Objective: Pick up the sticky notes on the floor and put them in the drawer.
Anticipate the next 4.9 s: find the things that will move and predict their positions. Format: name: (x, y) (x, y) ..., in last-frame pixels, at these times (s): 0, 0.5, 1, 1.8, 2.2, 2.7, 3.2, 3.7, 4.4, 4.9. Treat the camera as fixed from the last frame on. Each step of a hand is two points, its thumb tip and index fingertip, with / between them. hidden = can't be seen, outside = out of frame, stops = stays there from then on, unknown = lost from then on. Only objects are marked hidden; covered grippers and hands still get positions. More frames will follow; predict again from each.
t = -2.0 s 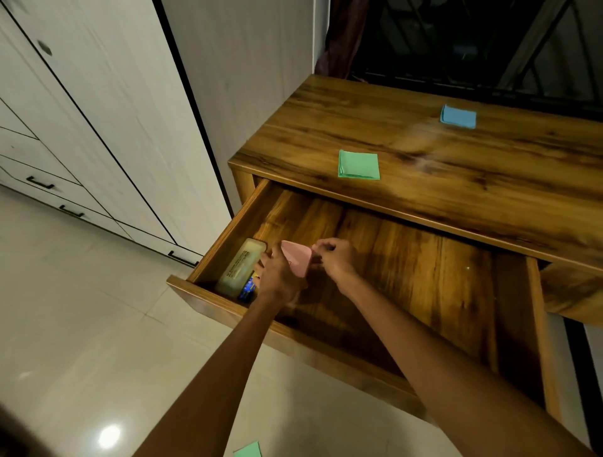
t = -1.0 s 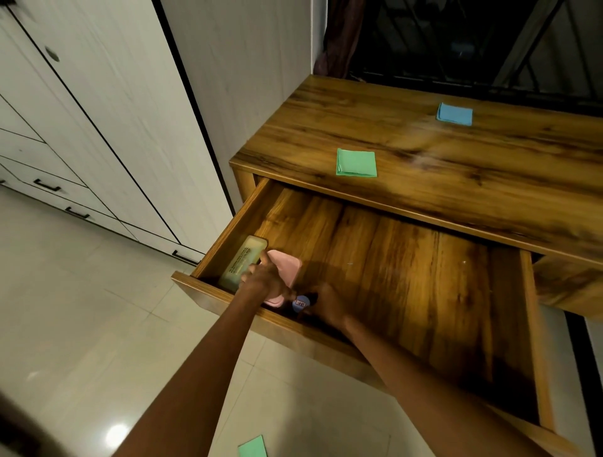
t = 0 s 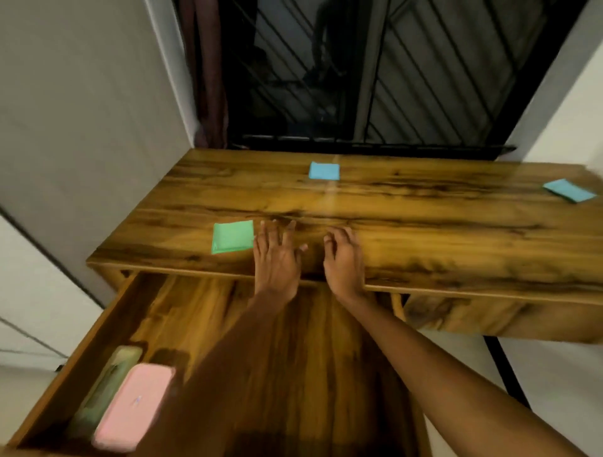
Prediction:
blue sticky note pad: (569, 190) (569, 190) (578, 183) (528, 193) (429, 171) (305, 184) (299, 184) (297, 190) (241, 196) hidden
blue sticky note pad: (324, 171) (324, 171) (324, 171) (324, 171) (324, 171) (324, 171) (321, 170) (319, 163) (264, 202) (205, 229)
left hand: (302, 242)/(288, 219) (477, 197)/(464, 176) (510, 200)/(496, 171) (514, 194)/(494, 170) (430, 173)/(410, 177) (290, 185)/(288, 188) (284, 185)/(281, 188) (284, 192)/(284, 191) (253, 204)/(256, 196) (190, 230)/(182, 231)
right hand: (329, 238)/(326, 232) (497, 197)/(495, 193) (549, 192)/(580, 179) (529, 202)/(532, 195) (439, 172)/(435, 172) (334, 164)/(349, 169) (332, 165)/(343, 166) (328, 164)/(331, 164) (275, 193)/(279, 196) (239, 247)/(244, 221)

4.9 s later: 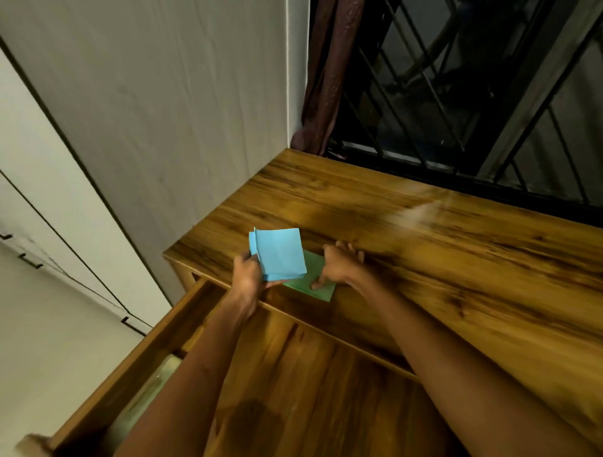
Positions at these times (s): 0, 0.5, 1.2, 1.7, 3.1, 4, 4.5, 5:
blue sticky note pad: (280, 253) (280, 254) (290, 241) hidden hidden hidden hidden hidden
green sticky note pad: (314, 277) (333, 241) (319, 252) (315, 250) (327, 275) (260, 396) (255, 402) (242, 422)
left hand: (265, 255)/(256, 251) (262, 257)/(269, 252) (291, 250)/(305, 248) (298, 240)/(308, 241) (311, 271)/(315, 258) (232, 380)/(233, 364) (234, 387)/(237, 359) (255, 398)/(255, 372)
right hand: (312, 286)/(324, 254) (340, 242)/(353, 242) (330, 246)/(336, 253) (336, 246)/(341, 245) (346, 247)/(340, 266) (276, 393)/(285, 391) (287, 391)/(291, 392) (284, 391)/(300, 383)

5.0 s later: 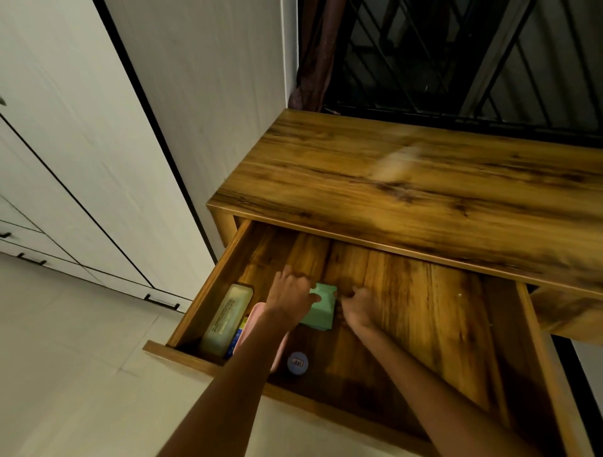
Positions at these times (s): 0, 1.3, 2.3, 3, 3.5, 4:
wooden desk drawer: (363, 335) (368, 323) (368, 276) (362, 275) (361, 269) (361, 269)
green sticky note pad: (318, 306) (323, 273) hidden hidden hidden hidden
left hand: (320, 294)/(313, 280) (344, 363)/(360, 294) (375, 252)/(378, 218) (368, 245)/(367, 235) (374, 251)/(376, 219) (470, 310)/(470, 254)
right hand: (338, 292)/(347, 288) (352, 367)/(362, 275) (379, 271)/(397, 224) (394, 279)/(399, 254) (391, 256)/(400, 220) (484, 325)/(530, 292)

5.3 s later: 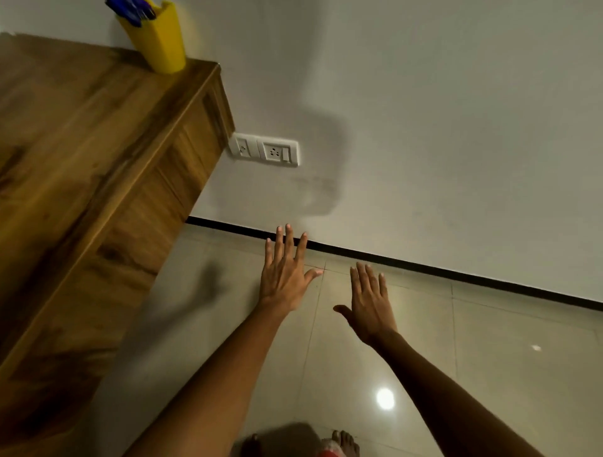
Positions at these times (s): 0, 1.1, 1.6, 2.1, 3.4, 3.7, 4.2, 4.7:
blue sticky note pad: hidden (367, 319) (363, 317) (360, 328) outside outside (489, 432) outside
left hand: (322, 266)/(303, 227) (364, 321)/(362, 307) (363, 330)/(367, 310) (361, 331)/(360, 311) (492, 445)/(496, 445) (493, 444)/(497, 445) (488, 419)/(493, 421) outside
right hand: (334, 309)/(357, 271) (375, 341)/(382, 341) (380, 356)/(388, 350) (380, 353)/(389, 347) outside outside outside outside

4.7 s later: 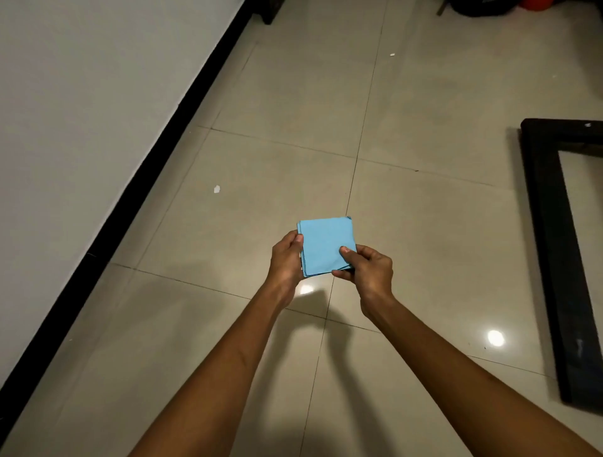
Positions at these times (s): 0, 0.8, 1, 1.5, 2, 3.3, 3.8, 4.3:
blue sticky note pad: (328, 246) (386, 203) (394, 223) (491, 376) (502, 450) outside hidden hidden
left hand: (299, 235)/(314, 234) (372, 192)/(372, 178) (383, 213)/(386, 194) (481, 367)/(492, 351) (499, 444)/(505, 430) outside unknown
right hand: (343, 248)/(345, 247) (404, 201)/(412, 187) (428, 211)/(425, 210) outside outside unknown

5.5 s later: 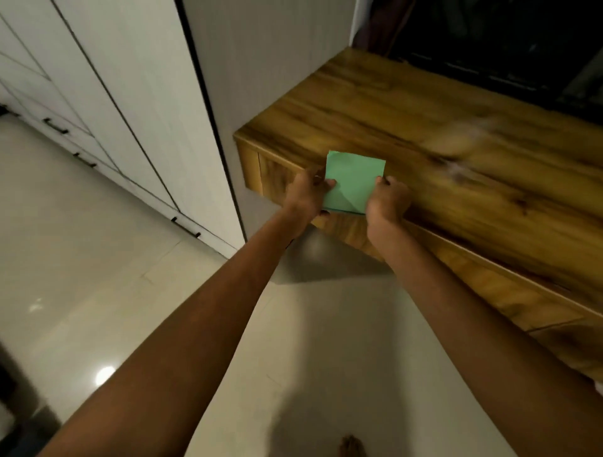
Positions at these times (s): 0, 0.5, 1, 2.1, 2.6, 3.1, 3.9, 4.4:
wooden desk drawer: (377, 240) (377, 240) (377, 240) (372, 225) (372, 243) (352, 249) (330, 315) (300, 370)
green sticky note pad: (353, 182) (387, 168) stops
left hand: (331, 178)/(327, 172) (372, 160)/(362, 159) (378, 167)/(370, 160) (358, 191)/(362, 159) (358, 190)/(361, 159) (332, 238)/(342, 223) (312, 288)/(318, 257) (276, 348)/(289, 306)

